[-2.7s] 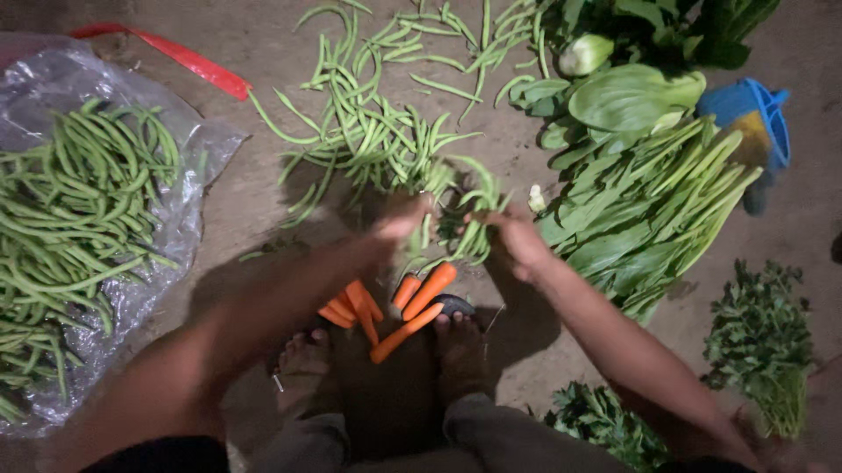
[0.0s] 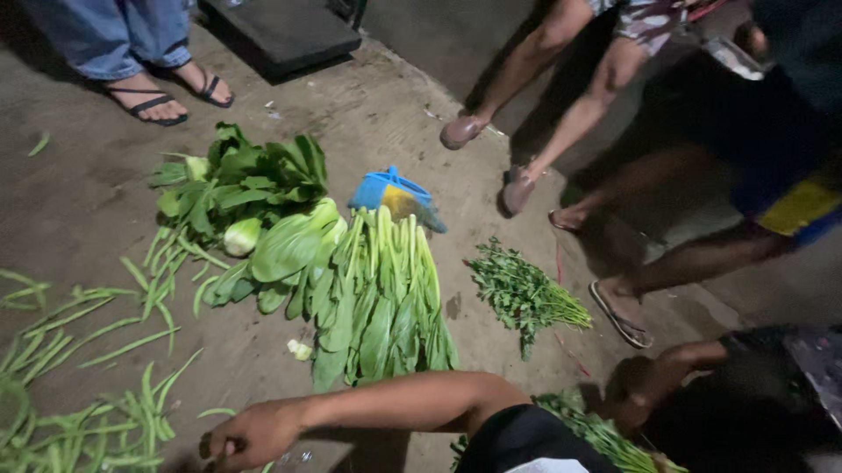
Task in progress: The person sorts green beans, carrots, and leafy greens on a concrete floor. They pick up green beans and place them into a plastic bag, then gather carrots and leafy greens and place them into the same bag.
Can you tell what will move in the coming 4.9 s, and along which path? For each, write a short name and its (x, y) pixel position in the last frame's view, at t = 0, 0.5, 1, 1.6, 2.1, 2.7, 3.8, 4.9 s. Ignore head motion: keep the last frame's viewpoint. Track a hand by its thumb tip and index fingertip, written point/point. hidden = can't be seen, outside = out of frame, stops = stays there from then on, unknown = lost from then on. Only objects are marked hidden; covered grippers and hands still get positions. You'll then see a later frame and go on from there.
right hand: (225, 471)/(216, 460) (234, 464)/(236, 441) outside (256, 421)/(244, 401) (254, 419)/(238, 408) (267, 435)/(253, 418) (203, 431)/(202, 406) (212, 392)/(213, 399)

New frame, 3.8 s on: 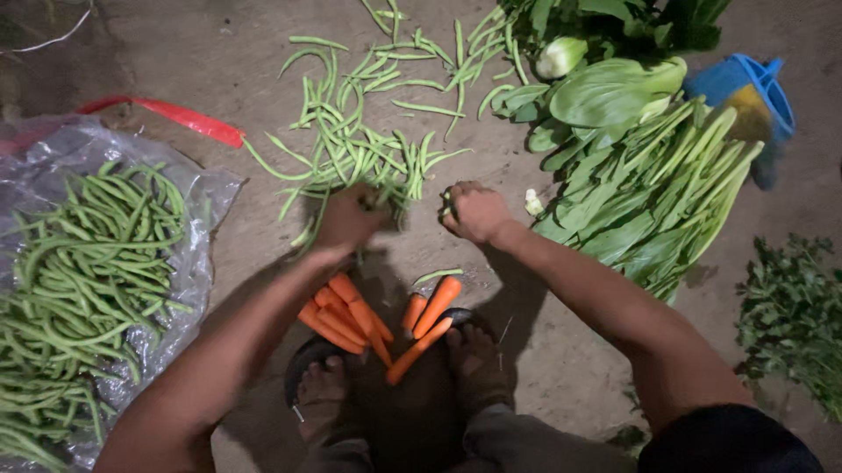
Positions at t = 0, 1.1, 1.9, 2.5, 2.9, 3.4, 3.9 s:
handful of green beans: (379, 197) (364, 227) (371, 231) (395, 197) (394, 202) (379, 217) (33, 264)
left hand: (382, 212)/(373, 198) (363, 229)/(363, 233) (379, 235)/(373, 246) (402, 198)/(404, 205) (404, 206)/(409, 203) (394, 215)/(392, 205) (29, 249)/(56, 246)
right hand: (442, 211)/(450, 193) (463, 187)/(459, 193) (451, 194)/(450, 192) (402, 212)/(396, 199) (413, 224)/(401, 196) (398, 240)/(394, 216) (450, 234)/(446, 214)

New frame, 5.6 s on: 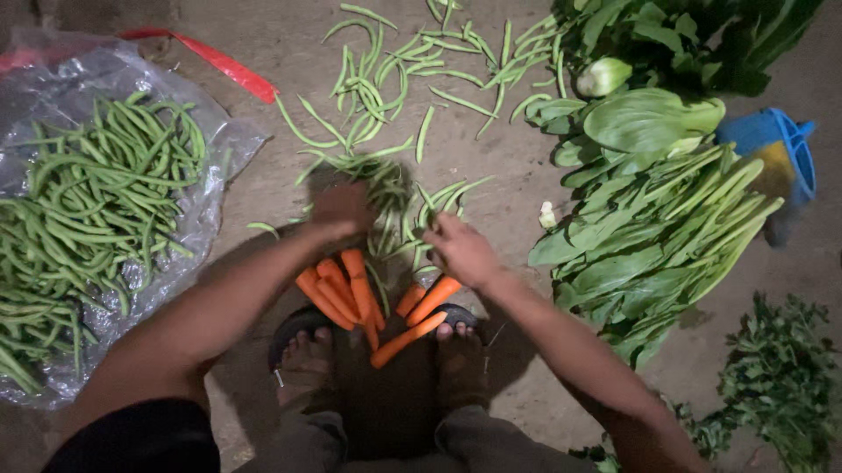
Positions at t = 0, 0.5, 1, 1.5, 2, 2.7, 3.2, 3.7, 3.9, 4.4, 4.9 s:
handful of green beans: (379, 200) (388, 213) (395, 212) (400, 207) (409, 229) (329, 79) (367, 135) (333, 133) (292, 144) (400, 171) (109, 174)
small bunch of green beans: (428, 236) (477, 232) (439, 210) (496, 213) (437, 197) (428, 140) (415, 169) (407, 240) (407, 251) hidden hidden
left hand: (373, 211)/(362, 201) (383, 225)/(373, 205) (384, 222)/(372, 211) (401, 223)/(389, 213) (396, 250)/(402, 229) (337, 99)/(323, 75) (367, 143)/(371, 118) (349, 159)/(340, 154) (308, 176)/(319, 160) (402, 132)/(408, 141) (150, 174)/(151, 178)
right hand: (435, 255)/(433, 239) (464, 234)/(463, 230) (425, 218)/(444, 212) (488, 212)/(480, 212) (432, 208)/(444, 204) (416, 158)/(422, 140) (401, 193)/(422, 159) (427, 255)/(409, 226) (425, 252)/(411, 235) (405, 151)/(404, 155) (408, 209)/(407, 192)

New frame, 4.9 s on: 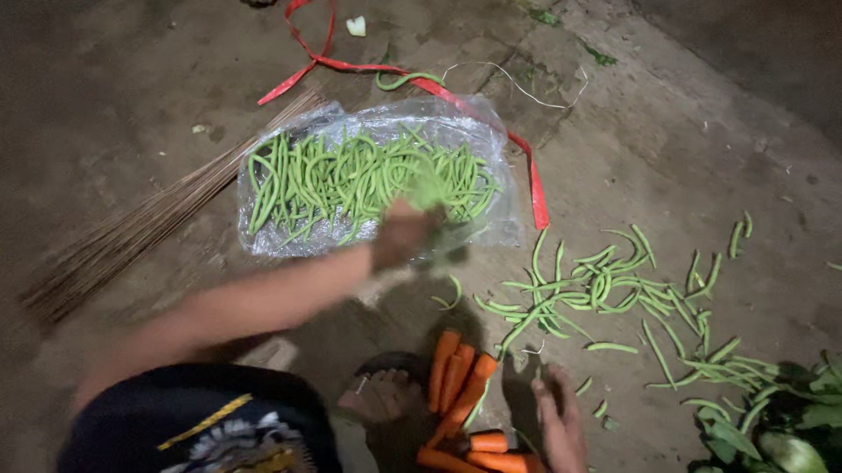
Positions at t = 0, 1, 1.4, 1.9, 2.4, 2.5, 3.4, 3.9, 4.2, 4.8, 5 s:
handful of green beans: (424, 191) (356, 160) hidden hidden hidden hidden hidden hidden hidden hidden hidden
handful of green beans: hidden hidden (567, 387) outside (516, 449) (516, 449) (633, 380) (562, 303) (514, 310) (609, 383) (548, 381)
left hand: (441, 211)/(435, 211) (365, 181)/(360, 157) (488, 341)/(507, 309) (484, 325)/(489, 316) (512, 397)/(537, 392) (527, 398)/(547, 397) (475, 414)/(482, 410) (461, 409)/(469, 409) (460, 430)/(469, 426) (478, 356)/(484, 354) (457, 321)/(464, 322)
right hand: (541, 387)/(547, 372) (599, 452)/(611, 445) (560, 398)/(568, 402) outside/(570, 461) (516, 467)/(522, 437) (518, 470)/(522, 440) (629, 378)/(610, 373) (547, 300)/(555, 295) (524, 323)/(540, 301) (596, 375)/(595, 376) (551, 388)/(554, 369)

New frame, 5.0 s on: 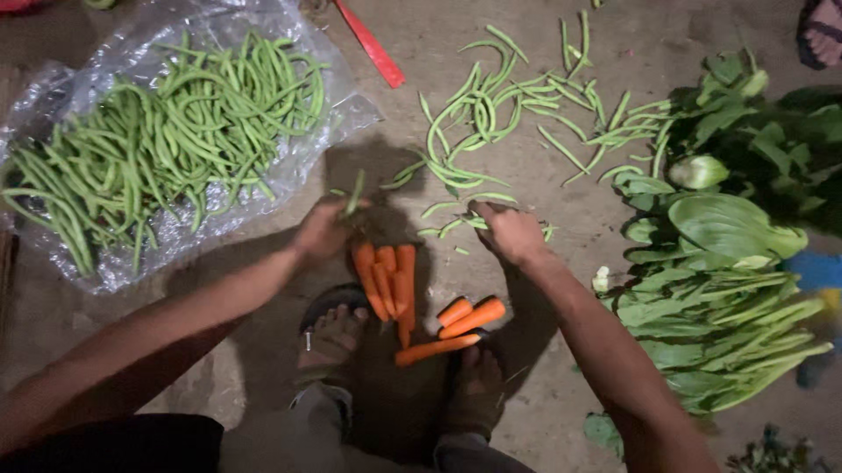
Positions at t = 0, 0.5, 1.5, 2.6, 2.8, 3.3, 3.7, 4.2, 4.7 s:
handful of green beans: (479, 221) (461, 244) (462, 184) (455, 187) (465, 164) (451, 172) (447, 216) (452, 206) (416, 170)
left hand: (364, 219)/(372, 215) (358, 220)/(344, 211) (409, 180)/(404, 167) (392, 195)/(392, 182) (385, 231)/(383, 216) (380, 233)/(378, 231) (423, 218)/(420, 220) (473, 172)/(481, 177) (440, 160)/(461, 153)
right hand: (484, 225)/(479, 207) (464, 259)/(474, 231) (462, 201)/(479, 183) (468, 206)/(476, 185) (472, 184)/(484, 164) (446, 194)/(441, 184) (445, 219)/(431, 217) (451, 192)/(451, 188) (413, 218)/(423, 150)

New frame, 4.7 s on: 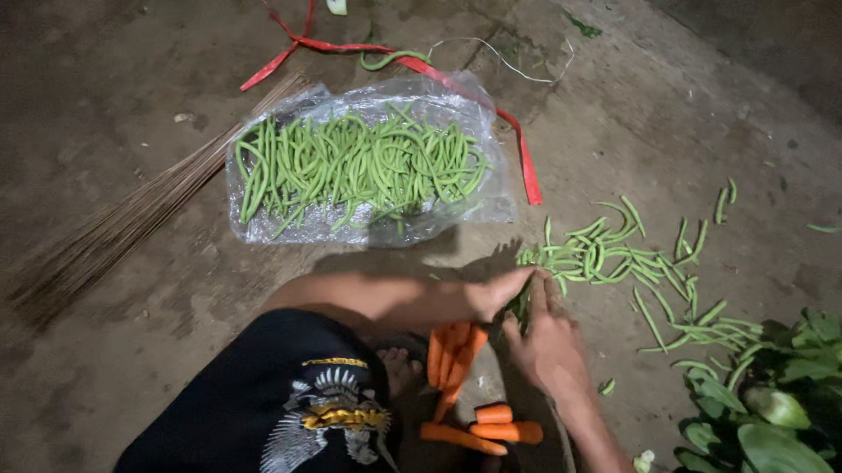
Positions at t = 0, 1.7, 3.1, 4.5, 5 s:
loose green beans: (595, 250) (595, 250) (579, 328) (549, 340) (552, 335)
left hand: (554, 286)/(570, 288) (540, 262)/(542, 257) (511, 333)/(540, 309) (540, 368)/(544, 357) (529, 312)/(535, 324)
right hand: (509, 319)/(543, 271) (596, 315)/(597, 312) (611, 320)/(651, 314) (637, 412)/(652, 419) (672, 384)/(667, 380)

